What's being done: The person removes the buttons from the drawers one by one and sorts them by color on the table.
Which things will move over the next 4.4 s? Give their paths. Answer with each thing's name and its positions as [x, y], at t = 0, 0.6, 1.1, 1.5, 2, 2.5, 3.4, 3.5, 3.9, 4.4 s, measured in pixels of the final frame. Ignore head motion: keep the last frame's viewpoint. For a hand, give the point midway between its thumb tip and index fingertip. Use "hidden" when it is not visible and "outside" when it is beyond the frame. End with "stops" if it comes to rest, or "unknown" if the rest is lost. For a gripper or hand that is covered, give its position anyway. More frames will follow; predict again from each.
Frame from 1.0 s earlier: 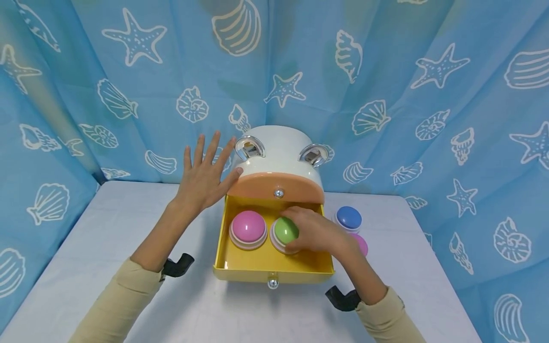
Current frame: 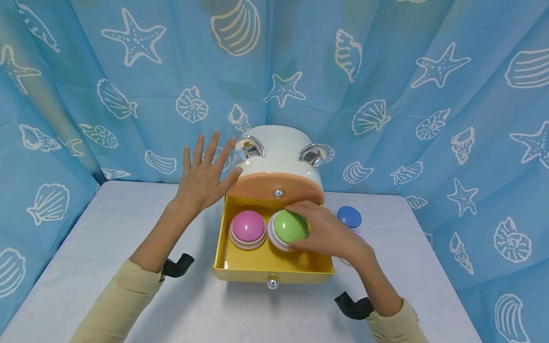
green button: [288, 229] [334, 221] [368, 255] [372, 280] [366, 288] [362, 286] stops
right hand: [288, 226] [334, 217] [364, 249] [365, 273] [361, 281] [356, 278] [354, 255] [353, 250] [319, 231] [282, 208]

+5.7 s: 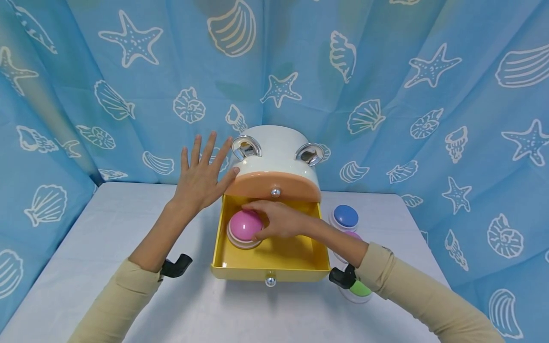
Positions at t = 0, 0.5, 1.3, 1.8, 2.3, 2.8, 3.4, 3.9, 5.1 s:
pink button: [245, 228] [248, 230] [261, 230] [282, 227] [315, 223] [353, 223] [376, 239] [385, 245] [382, 248]
right hand: [251, 222] [254, 224] [266, 226] [286, 222] [318, 216] [354, 217] [377, 233] [384, 240] [381, 243]

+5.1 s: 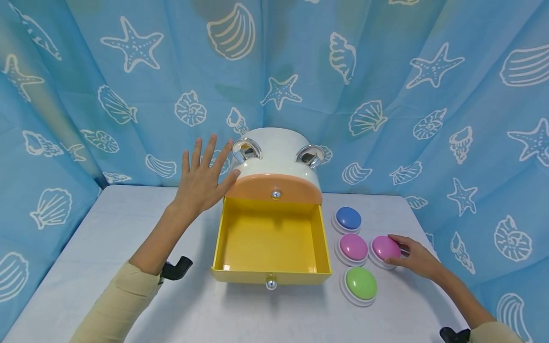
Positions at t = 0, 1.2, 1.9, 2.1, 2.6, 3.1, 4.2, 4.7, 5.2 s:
yellow drawer: [272, 246] [272, 246] [272, 246] [272, 246] [272, 246] [272, 245] [276, 235] [274, 227] [273, 217]
right hand: [385, 246] [363, 231] [309, 277] [292, 287] [280, 285] [275, 282] [283, 258] [279, 244] [277, 229]

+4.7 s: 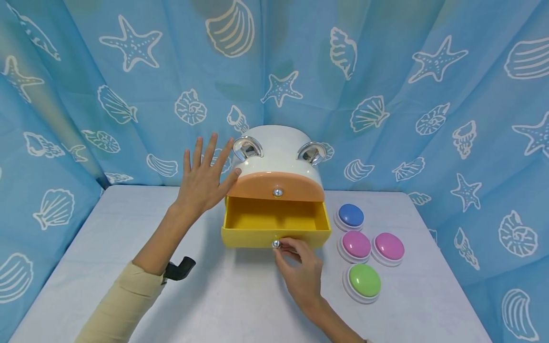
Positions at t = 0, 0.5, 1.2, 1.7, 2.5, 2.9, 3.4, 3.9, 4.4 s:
yellow drawer: [276, 225] [275, 216] [275, 208] stops
gray-green drawer: hidden hidden [270, 225] [270, 225] [270, 226] [272, 230] [271, 241] [271, 249] [271, 250]
green button: hidden hidden hidden hidden hidden [283, 224] [283, 241] [285, 253] [285, 253]
blue button: hidden hidden hidden hidden hidden [254, 222] [252, 234] [254, 246] [254, 246]
right hand: [281, 242] [279, 228] [279, 212] [277, 227] [274, 228] [273, 238] [274, 261] [274, 275] [277, 276]

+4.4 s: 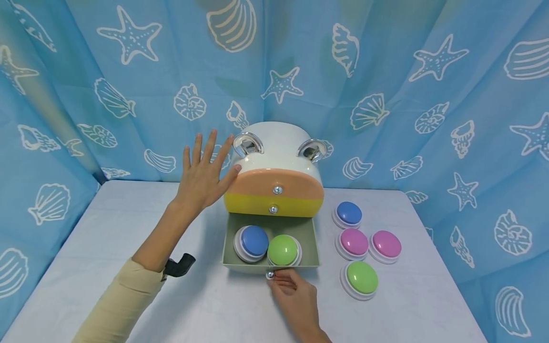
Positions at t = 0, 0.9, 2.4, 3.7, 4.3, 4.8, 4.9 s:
green button: [284, 251] [284, 251] [286, 243] [378, 251] [401, 279] [395, 280] [395, 281]
right hand: [276, 273] [290, 242] [280, 236] [368, 241] [391, 265] [385, 265] [384, 266]

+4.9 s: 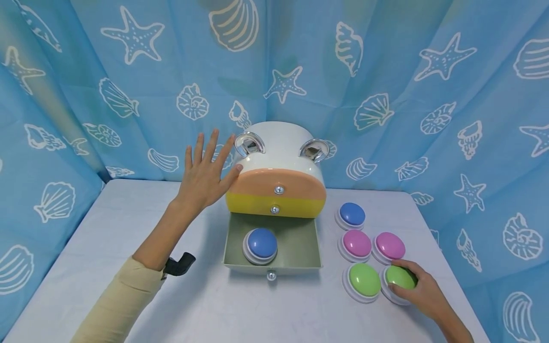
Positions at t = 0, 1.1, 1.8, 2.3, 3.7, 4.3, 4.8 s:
blue button: [261, 246] [261, 246] [261, 246] [261, 246] [296, 238] [349, 223] [378, 215]
right hand: [388, 268] [338, 242] [283, 236] [267, 236] [297, 231] [349, 217] [378, 209]

